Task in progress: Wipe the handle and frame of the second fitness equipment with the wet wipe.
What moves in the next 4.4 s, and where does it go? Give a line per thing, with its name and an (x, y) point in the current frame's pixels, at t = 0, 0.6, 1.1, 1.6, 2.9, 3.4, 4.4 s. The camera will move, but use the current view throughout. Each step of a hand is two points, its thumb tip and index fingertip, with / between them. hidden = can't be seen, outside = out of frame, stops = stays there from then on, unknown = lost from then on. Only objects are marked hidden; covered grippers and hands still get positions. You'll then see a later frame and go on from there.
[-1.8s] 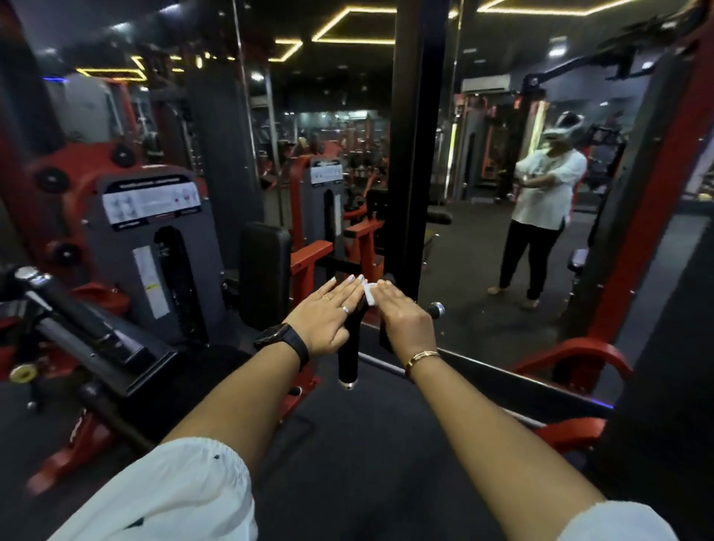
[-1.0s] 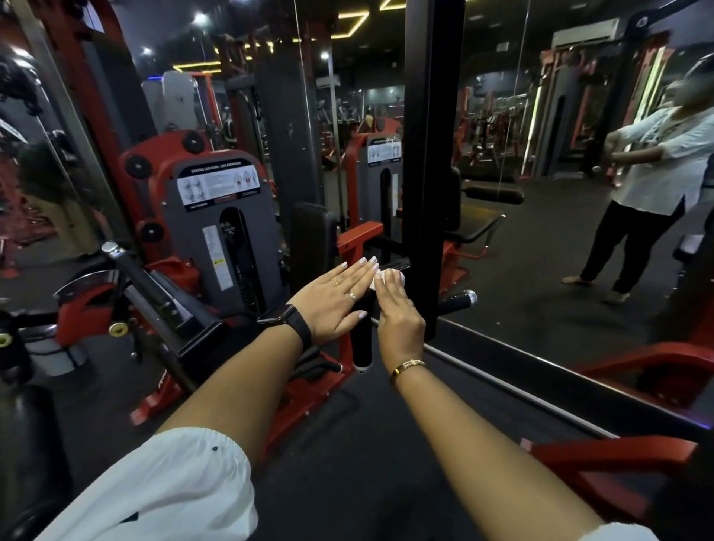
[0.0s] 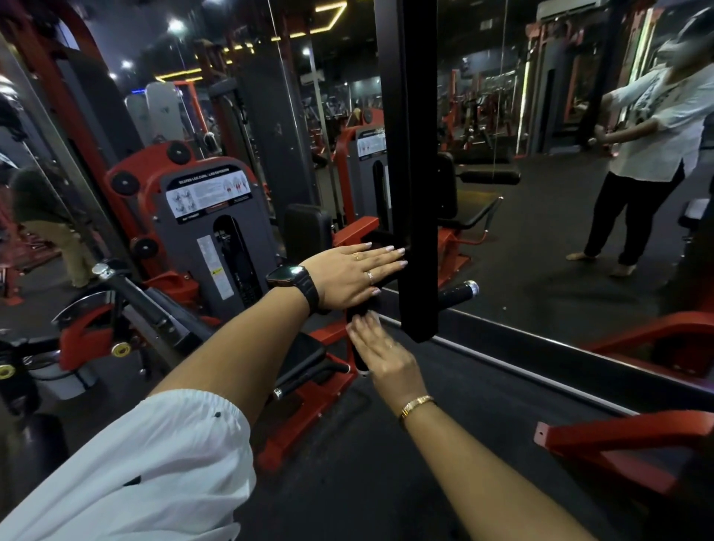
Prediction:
white wet wipe: (360, 329) (364, 342) (364, 337) (395, 370) (389, 291) (402, 266) (390, 271)
left hand: (379, 287)/(402, 260) (377, 295)/(394, 284) (382, 289)/(401, 268) (379, 289)/(396, 266) (363, 312)/(388, 262) (357, 314)/(381, 261) (341, 308)/(367, 274)
right hand: (376, 343)/(353, 330) (360, 361)/(347, 355) (362, 355)/(347, 348) (407, 385)/(394, 360) (392, 279)/(380, 279) (406, 274)/(404, 249) (384, 297)/(378, 269)

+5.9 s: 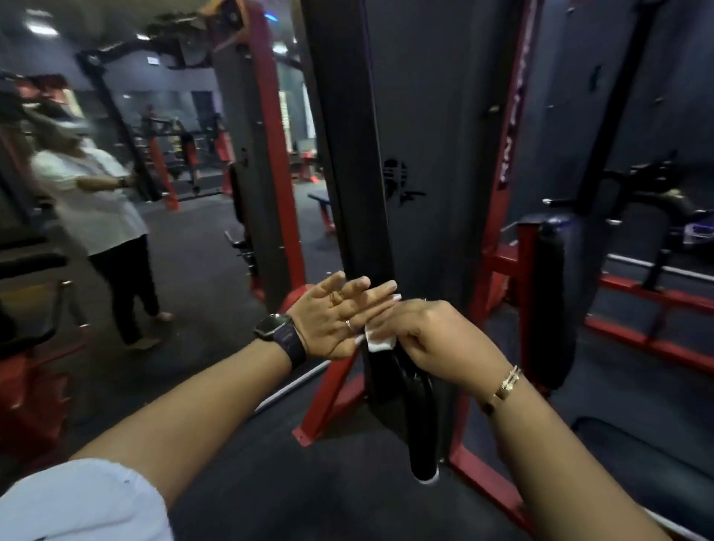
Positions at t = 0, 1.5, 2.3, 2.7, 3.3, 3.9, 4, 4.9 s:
white wet wipe: (379, 338) (446, 351) (434, 389) (425, 400) (413, 415) (412, 408) (395, 405) (356, 342)
left hand: (367, 320)/(400, 289) (402, 316)/(434, 294) (384, 328)/(428, 304) (386, 337)/(420, 311) (379, 332)/(395, 315) (364, 308)/(374, 276) (360, 308)/(377, 286) (341, 335)/(363, 332)
right hand: (398, 332)/(370, 338) (434, 396)/(424, 353) (415, 412)/(432, 389) (410, 410)/(431, 393) (391, 450)/(409, 427) (390, 449)/(400, 403) (377, 447)/(386, 395) (334, 365)/(350, 336)

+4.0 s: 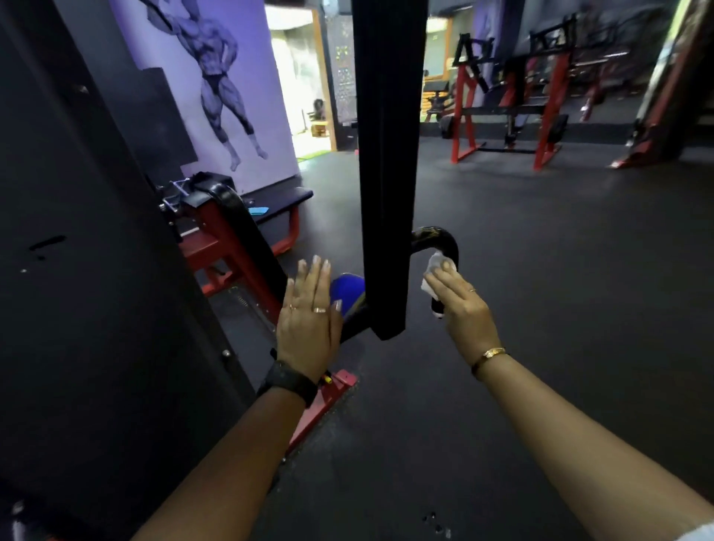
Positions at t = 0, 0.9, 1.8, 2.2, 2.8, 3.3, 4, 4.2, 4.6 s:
white wet wipe: (434, 273) (354, 322) (353, 326) (352, 321) (351, 341) (348, 354) (319, 384) (322, 388) (331, 342)
left hand: (330, 296)/(319, 263) (320, 361)/(324, 331) (331, 381)/(316, 324) (331, 379)/(317, 326) (329, 390)/(318, 330) (326, 387)/(317, 332) (309, 392)/(308, 344) (311, 397)/(309, 345) (321, 400)/(310, 348)
right hand: (452, 300)/(435, 269) (352, 378)/(334, 339) (355, 391)/(336, 347) (359, 373)/(337, 335) (357, 385)/(335, 351) (342, 390)/(334, 354) (319, 393)/(310, 377) (323, 388)/(306, 373) (341, 364)/(339, 318)

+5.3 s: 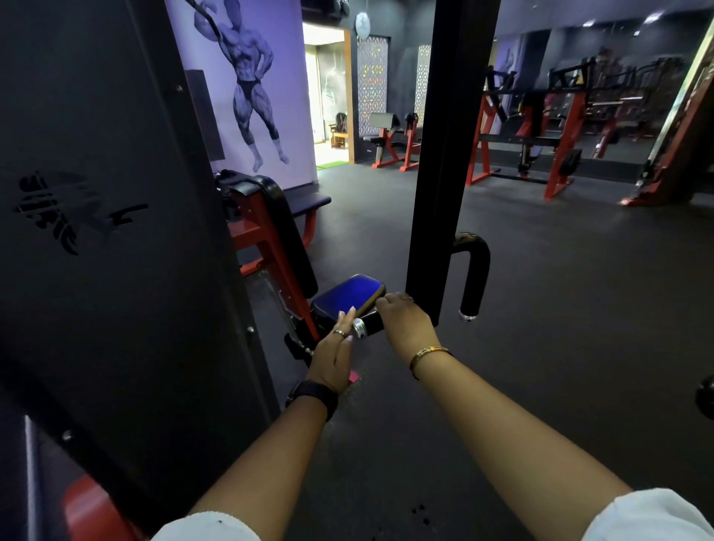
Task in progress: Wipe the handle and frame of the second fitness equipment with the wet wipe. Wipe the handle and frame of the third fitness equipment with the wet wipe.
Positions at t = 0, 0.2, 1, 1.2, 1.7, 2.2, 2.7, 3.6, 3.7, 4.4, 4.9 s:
white wet wipe: hidden hidden (437, 308) (465, 307) (530, 345) (576, 430) outside outside outside outside outside
left hand: (351, 335)/(353, 308) (354, 330)/(358, 318) (429, 312)/(432, 286) (459, 306)/(449, 282) (522, 330)/(521, 332) (554, 409)/(574, 407) outside outside outside outside outside
right hand: (389, 313)/(380, 305) (366, 311)/(363, 308) (452, 314)/(444, 293) (477, 315)/(482, 296) (528, 341)/(542, 333) (599, 429)/(602, 429) outside outside outside outside outside

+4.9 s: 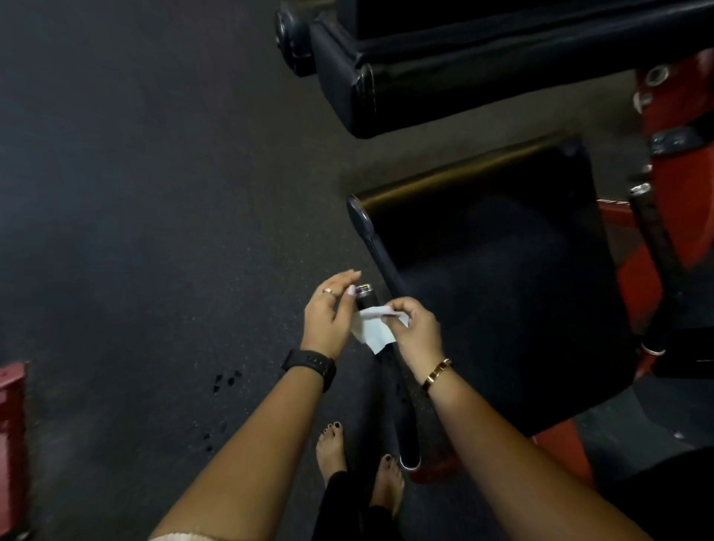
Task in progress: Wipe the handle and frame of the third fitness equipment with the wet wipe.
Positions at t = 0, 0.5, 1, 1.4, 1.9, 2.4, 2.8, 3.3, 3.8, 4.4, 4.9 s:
white wet wipe: (377, 327) (371, 311) (374, 326) (379, 337) (376, 346) (386, 336) (397, 371) (396, 386) (401, 422) (394, 413) (390, 419)
left hand: (348, 287)/(360, 277) (358, 287)/(369, 279) (355, 305)/(370, 276) (337, 305)/(372, 276) (340, 303)/(375, 276) (346, 313)/(380, 289) (359, 331)/(394, 310) (362, 344)/(397, 323) (369, 372)/(407, 352) (379, 385)/(411, 363) (391, 407)/(416, 378)
right hand: (385, 319)/(382, 310) (365, 332)/(382, 292) (393, 331)/(375, 312) (395, 342)/(375, 328) (382, 358)/(370, 351) (399, 357)/(378, 341) (416, 403)/(390, 378) (408, 420)/(386, 399) (416, 445)/(391, 423) (402, 437)/(386, 415) (396, 451)/(384, 427)

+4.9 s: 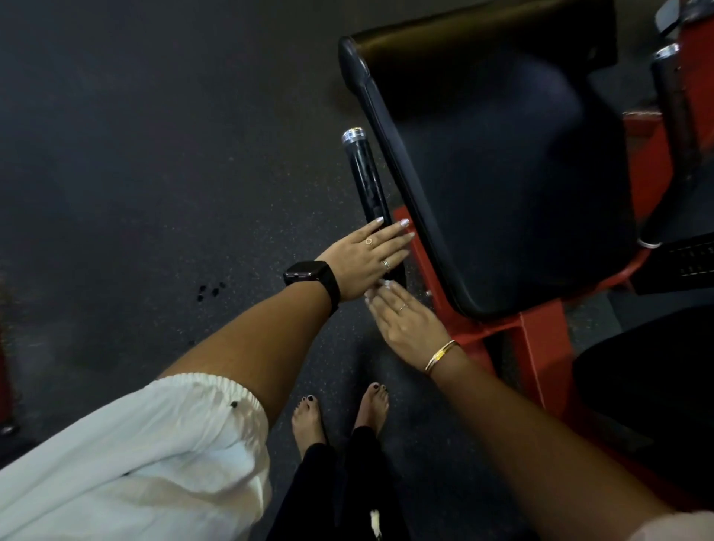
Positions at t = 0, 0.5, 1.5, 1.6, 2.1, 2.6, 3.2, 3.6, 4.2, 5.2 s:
white wet wipe: (379, 287) (413, 291) (412, 197) (396, 171) (360, 128) (354, 126) (377, 193) (384, 214) (386, 217) hidden
left hand: (382, 270)/(410, 238) (379, 264)/(409, 242) (355, 209)/(355, 159) (359, 203)/(353, 155) (388, 212)/(353, 174) (361, 184)/(331, 157) (351, 179)/(378, 142) (352, 171)/(377, 148) (347, 168)/(387, 146) (342, 177)/(384, 156)
right hand: (385, 316)/(374, 297) (417, 313)/(419, 272) (413, 203)/(420, 175) (394, 183)/(391, 152) (361, 126)/(358, 104) (358, 125)/(347, 124) (378, 210)/(374, 183) (359, 249)/(378, 207) (379, 243)/(380, 207) (362, 229)/(363, 220)

